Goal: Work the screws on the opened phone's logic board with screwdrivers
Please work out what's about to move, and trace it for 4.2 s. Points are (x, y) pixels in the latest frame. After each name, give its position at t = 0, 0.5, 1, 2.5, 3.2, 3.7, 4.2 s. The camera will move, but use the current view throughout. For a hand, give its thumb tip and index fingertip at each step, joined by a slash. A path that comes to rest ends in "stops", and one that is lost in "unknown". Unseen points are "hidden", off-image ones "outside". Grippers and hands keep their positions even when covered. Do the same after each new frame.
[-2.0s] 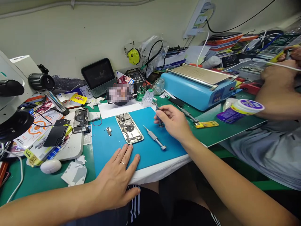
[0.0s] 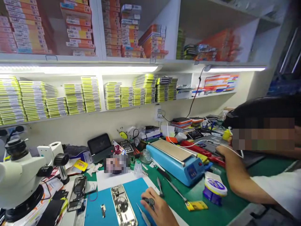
slim dark gray screwdriver: (150, 203) (151, 198) (152, 193) outside (132, 194) (137, 194) (138, 192)

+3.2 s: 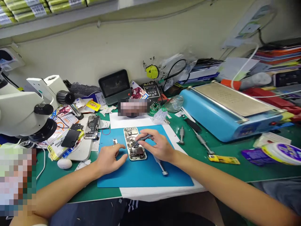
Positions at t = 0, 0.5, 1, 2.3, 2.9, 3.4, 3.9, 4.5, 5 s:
slim dark gray screwdriver: (143, 138) (149, 139) (150, 137) (149, 140) (148, 140) (147, 140) (145, 141) (147, 140) (149, 137)
left hand: (126, 155)/(125, 150) (131, 156)/(132, 150) (135, 152)/(134, 146) (134, 153)/(135, 154) (135, 152)/(135, 154) (134, 152)/(135, 154) (136, 152)/(135, 154) (133, 150)/(135, 150) (135, 159)/(136, 162)
right hand: (140, 142)/(140, 133) (146, 142)/(147, 133) (148, 139)/(149, 130) (145, 143)/(147, 133) (145, 143)/(147, 134) (144, 143)/(145, 134) (142, 144)/(143, 135) (144, 142)/(146, 132) (147, 137)/(150, 127)

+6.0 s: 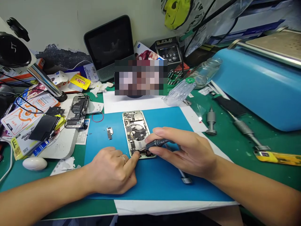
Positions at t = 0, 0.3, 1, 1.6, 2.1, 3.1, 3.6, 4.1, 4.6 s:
slim dark gray screwdriver: (156, 144) (155, 143) (150, 144) (144, 147) (146, 146) (147, 147) (144, 149) (148, 145) (144, 147)
right hand: (153, 149)/(150, 129) (152, 148)/(148, 131) (149, 150)/(145, 132) (150, 148)/(138, 139) (149, 154)/(137, 141) (149, 154)/(137, 141) (149, 150)/(136, 145) (150, 148)/(137, 137) (146, 150)/(138, 145)

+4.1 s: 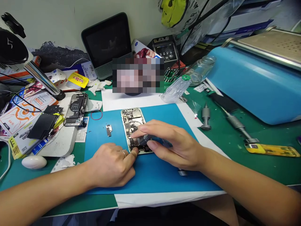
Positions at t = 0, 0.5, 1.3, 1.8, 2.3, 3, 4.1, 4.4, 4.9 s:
slim dark gray screwdriver: (146, 139) (142, 142) (158, 137) (138, 145) (161, 123) (158, 127) (158, 127) (165, 127) (146, 137)
left hand: (131, 161)/(137, 152) (130, 161)/(136, 154) (146, 211)/(146, 191) (148, 212)/(138, 193) (133, 141)/(131, 134) (133, 140)/(133, 141) (135, 142)/(133, 141) (130, 157)/(134, 156) (150, 179)/(137, 150)
right hand: (148, 143)/(136, 132) (145, 145)/(136, 140) (148, 144)/(150, 136) (137, 149)/(141, 151) (156, 128)/(165, 112) (152, 132)/(161, 116) (150, 133)/(160, 115) (152, 133)/(169, 108) (142, 144)/(147, 128)

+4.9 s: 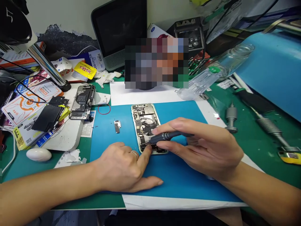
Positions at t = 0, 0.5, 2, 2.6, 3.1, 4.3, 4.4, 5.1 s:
slim dark gray screwdriver: (167, 136) (157, 138) (148, 142) (148, 142) (152, 140) (171, 120) (172, 119) (168, 116)
thick silver screwdriver: (211, 183) (211, 183) (211, 183) (211, 183) (211, 183) (211, 183) (211, 183) (234, 143)
left hand: (163, 182)/(148, 148) (162, 180)/(148, 148) (163, 184)/(141, 161) (161, 174)/(145, 156) (159, 171)/(148, 154) (154, 168)/(151, 146) (154, 169)/(151, 146) (154, 169)/(159, 154)
right hand: (158, 143)/(174, 126) (156, 146)/(164, 129) (154, 147)/(144, 132) (159, 146)/(142, 132) (157, 146)/(143, 130) (185, 113)/(170, 115) (181, 119)/(162, 122) (193, 123)/(187, 131)

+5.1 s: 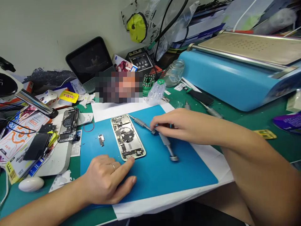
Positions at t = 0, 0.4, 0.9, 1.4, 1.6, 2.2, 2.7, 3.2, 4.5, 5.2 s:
thick silver screwdriver: (166, 141) (134, 164) (127, 166) (135, 161) (133, 159) (139, 135) stops
left hand: (132, 175)/(135, 160) (139, 192)/(150, 188) (134, 192)/(142, 195) (144, 216)/(149, 208) (142, 214)/(145, 204) (122, 155)/(123, 144) (124, 152)/(126, 151) stops
right hand: (155, 128)/(155, 136) (131, 147)/(124, 152) (132, 174)/(117, 175) (132, 167)/(122, 164) (129, 163)/(121, 163) (139, 133)/(141, 124) (138, 131)/(138, 123) (138, 132)/(137, 124) (139, 135)/(138, 127) (138, 135)/(136, 127)

